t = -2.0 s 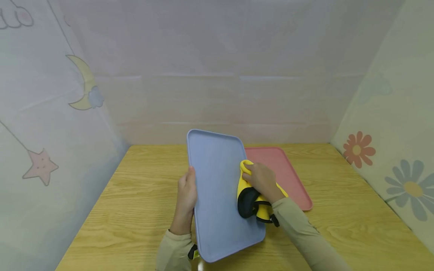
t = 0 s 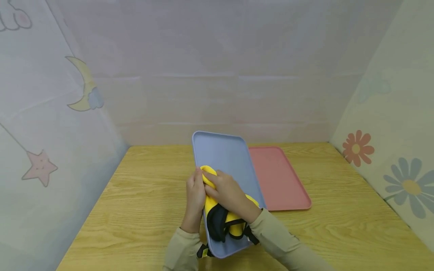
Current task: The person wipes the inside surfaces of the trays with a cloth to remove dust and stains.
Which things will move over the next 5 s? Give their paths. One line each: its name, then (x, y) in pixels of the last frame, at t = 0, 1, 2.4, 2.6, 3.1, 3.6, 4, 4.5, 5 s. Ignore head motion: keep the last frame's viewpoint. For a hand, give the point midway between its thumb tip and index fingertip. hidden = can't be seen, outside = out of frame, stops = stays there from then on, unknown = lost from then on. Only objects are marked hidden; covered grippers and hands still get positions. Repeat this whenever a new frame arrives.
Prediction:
blue tray: (227, 189) (221, 186) (219, 183) (219, 182) (221, 182) (220, 182) (218, 183) (215, 183) (214, 183)
yellow and black cloth: (225, 208) (241, 200) (247, 200) (240, 203) (222, 215) (224, 215) (236, 208) (255, 201) (258, 201)
left hand: (208, 172) (199, 170) (197, 168) (197, 166) (196, 173) (195, 173) (196, 167) (193, 168) (192, 168)
right hand: (207, 180) (229, 173) (235, 173) (226, 176) (203, 187) (203, 188) (219, 183) (243, 177) (248, 176)

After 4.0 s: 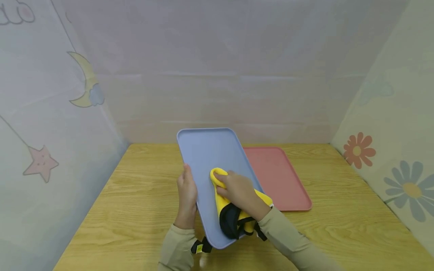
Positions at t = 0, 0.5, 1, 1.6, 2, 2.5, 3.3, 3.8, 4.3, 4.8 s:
blue tray: (219, 182) (216, 182) (215, 182) (214, 182) (214, 182) (215, 181) (216, 180) (213, 181) (210, 183) (208, 181)
yellow and black cloth: (237, 208) (256, 202) (259, 202) (252, 206) (244, 208) (230, 216) (231, 217) (250, 208) (254, 209) (245, 219)
right hand: (220, 182) (244, 177) (249, 177) (239, 181) (227, 185) (212, 193) (214, 191) (242, 187) (247, 187) (238, 197)

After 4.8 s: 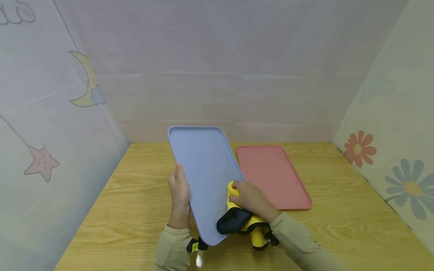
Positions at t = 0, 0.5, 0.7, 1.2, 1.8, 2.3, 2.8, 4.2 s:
yellow and black cloth: (245, 218) (236, 224) (231, 226) (232, 234) (241, 239) (255, 235) (266, 227) (274, 222)
left hand: (189, 166) (191, 166) (191, 167) (188, 167) (183, 164) (180, 163) (178, 163) (183, 158)
right hand: (239, 196) (221, 206) (214, 210) (211, 227) (217, 240) (232, 226) (252, 212) (264, 203)

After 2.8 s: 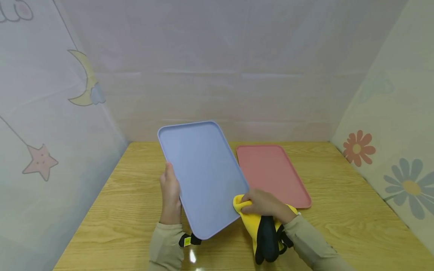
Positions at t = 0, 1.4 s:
yellow and black cloth: (266, 227) (273, 221)
right hand: (251, 212) (263, 202)

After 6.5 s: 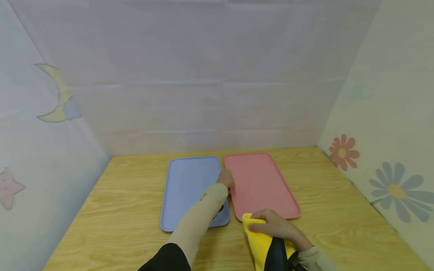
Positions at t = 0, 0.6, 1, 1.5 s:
pink tray: (258, 185) (260, 184) (255, 184) (245, 184)
yellow and black cloth: (269, 245) (272, 248) (280, 249) (279, 247)
left hand: (235, 181) (237, 177) (232, 169) (224, 168)
right hand: (257, 230) (260, 234) (265, 234) (263, 227)

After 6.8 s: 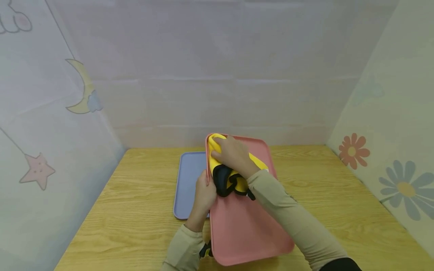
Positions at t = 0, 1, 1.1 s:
pink tray: (246, 196) (238, 193) (237, 193)
yellow and black cloth: (232, 167) (254, 172) (257, 172)
right hand: (220, 147) (251, 146) (254, 146)

